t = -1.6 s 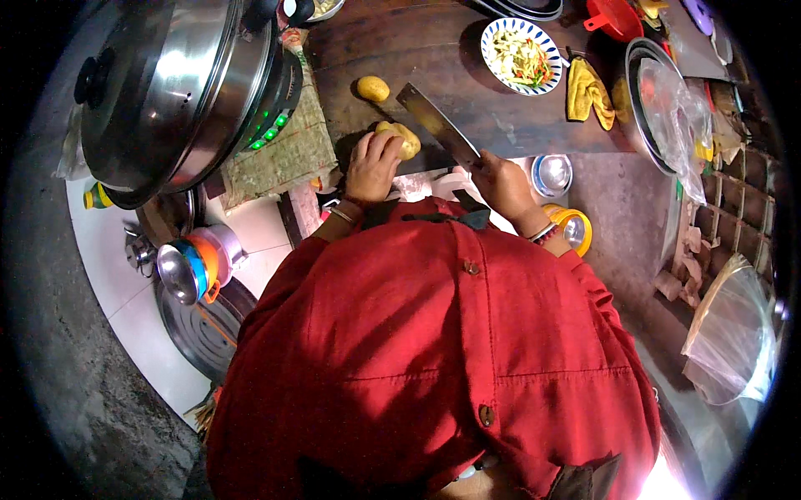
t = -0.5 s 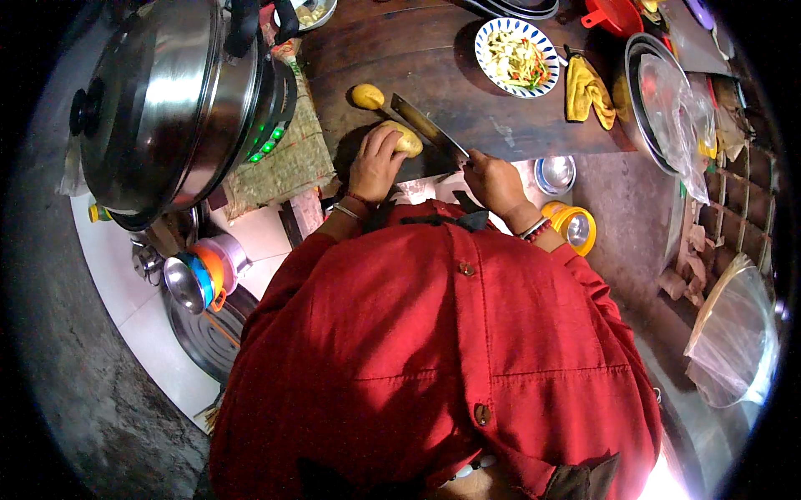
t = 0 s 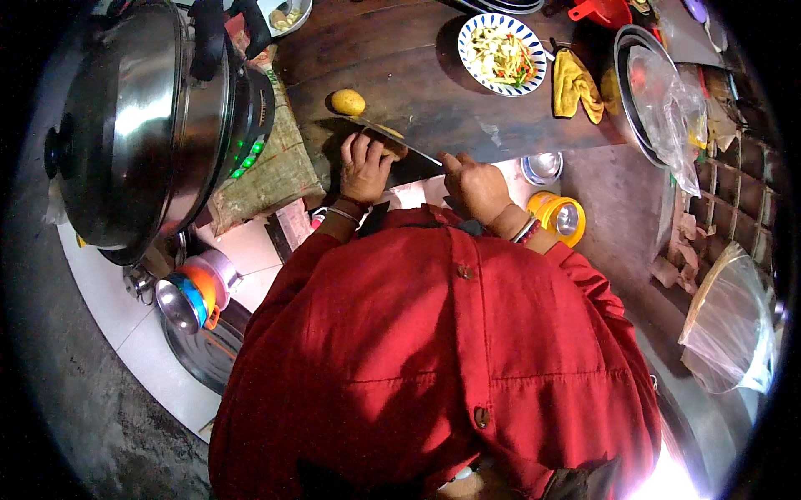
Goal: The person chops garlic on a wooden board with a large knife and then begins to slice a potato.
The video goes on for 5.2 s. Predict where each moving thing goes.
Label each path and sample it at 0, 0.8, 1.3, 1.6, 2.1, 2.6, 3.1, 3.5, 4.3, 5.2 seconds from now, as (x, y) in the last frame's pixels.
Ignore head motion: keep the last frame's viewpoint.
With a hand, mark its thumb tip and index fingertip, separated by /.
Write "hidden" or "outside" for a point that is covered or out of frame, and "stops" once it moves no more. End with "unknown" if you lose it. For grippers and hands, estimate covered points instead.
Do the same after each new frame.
right hand: (452, 183)/(445, 157) (451, 172)/(450, 160) (449, 173)/(447, 163) (449, 171)/(447, 158) (446, 168)/(442, 157) (453, 179)/(452, 169) (445, 168)/(443, 158) (445, 179)/(446, 163) (442, 164)/(437, 151) (449, 182)/(451, 167)

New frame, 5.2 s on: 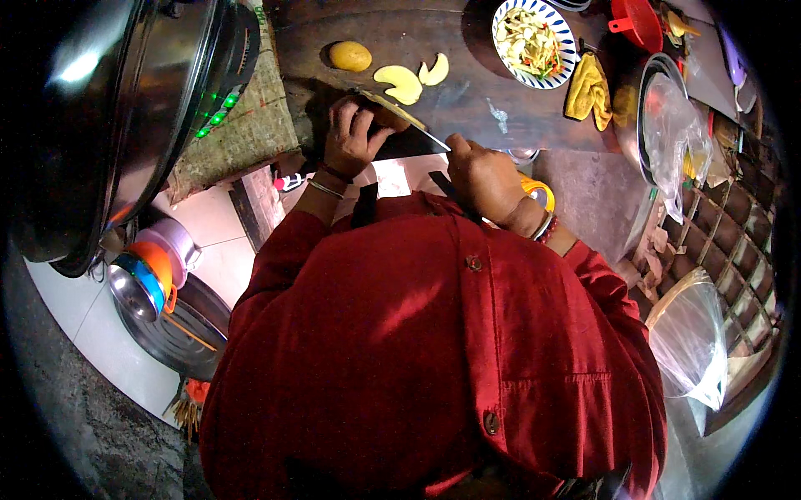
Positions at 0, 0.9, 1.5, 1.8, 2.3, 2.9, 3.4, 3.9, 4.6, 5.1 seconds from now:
large kitchen knife: (400, 117) (400, 117) (388, 99) (392, 96) (398, 110) (389, 105) (390, 98) (396, 112) (392, 97) (392, 97)
right hand: (450, 165)/(455, 149) (451, 163)/(452, 148) (444, 143)/(442, 129) (441, 139)/(446, 131) (452, 155)/(458, 147) (444, 150)/(447, 142) (442, 143)/(447, 137) (453, 157)/(456, 148) (440, 142)/(441, 131) (437, 138)/(438, 129)

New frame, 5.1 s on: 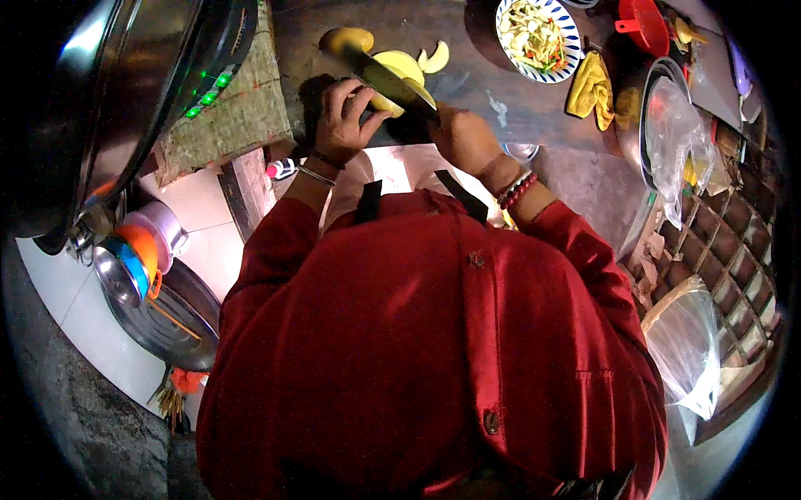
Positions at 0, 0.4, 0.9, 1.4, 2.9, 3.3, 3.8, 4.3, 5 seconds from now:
large kitchen knife: (389, 85) (392, 89) (393, 94) (402, 101) (400, 97) (402, 101) (402, 99) (395, 93) (400, 100)
right hand: (433, 129)/(435, 119) (441, 132)/(442, 122) (440, 136)/(447, 129) (451, 145)/(457, 139) (449, 140)/(451, 128) (453, 148)/(458, 137) (453, 146)/(457, 135) (434, 131)/(436, 121) (452, 149)/(457, 137)

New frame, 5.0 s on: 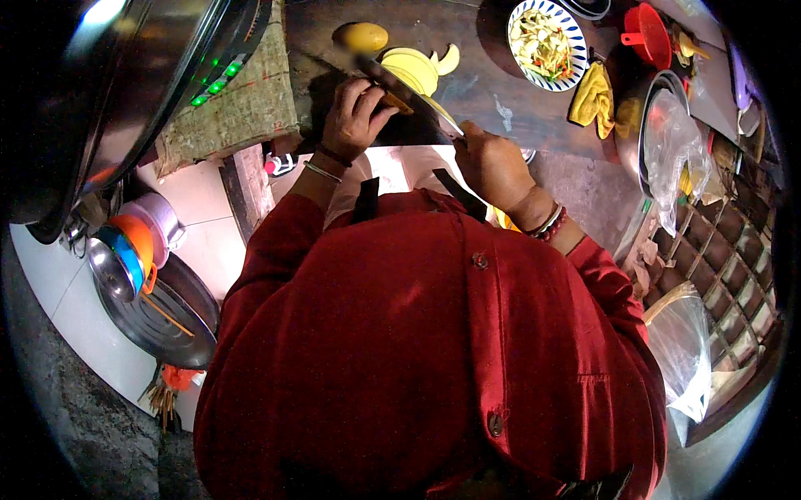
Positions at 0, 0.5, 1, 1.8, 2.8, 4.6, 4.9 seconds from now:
large kitchen knife: (411, 100) (404, 89) (412, 98) (428, 71) (416, 86) (391, 86) (399, 82)
right hand: (460, 152)/(464, 140) (442, 131)/(444, 122) (458, 146)/(462, 134) (467, 127)/(467, 116) (451, 137)/(445, 118) (433, 133)/(437, 127) (436, 133)/(442, 125)

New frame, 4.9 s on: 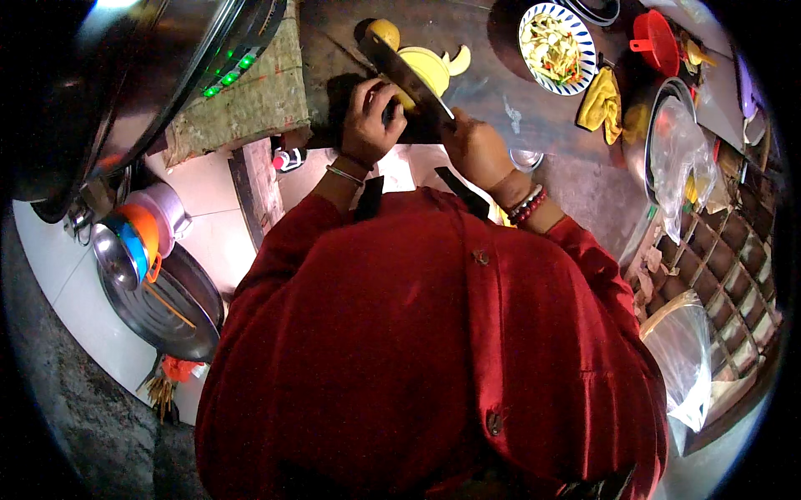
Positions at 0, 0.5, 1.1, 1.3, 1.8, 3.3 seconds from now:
right hand: (444, 131)/(450, 124) (460, 152)/(467, 144) (442, 131)/(447, 123) (452, 137)/(458, 128) (451, 144)/(456, 134) (451, 146)/(454, 133)

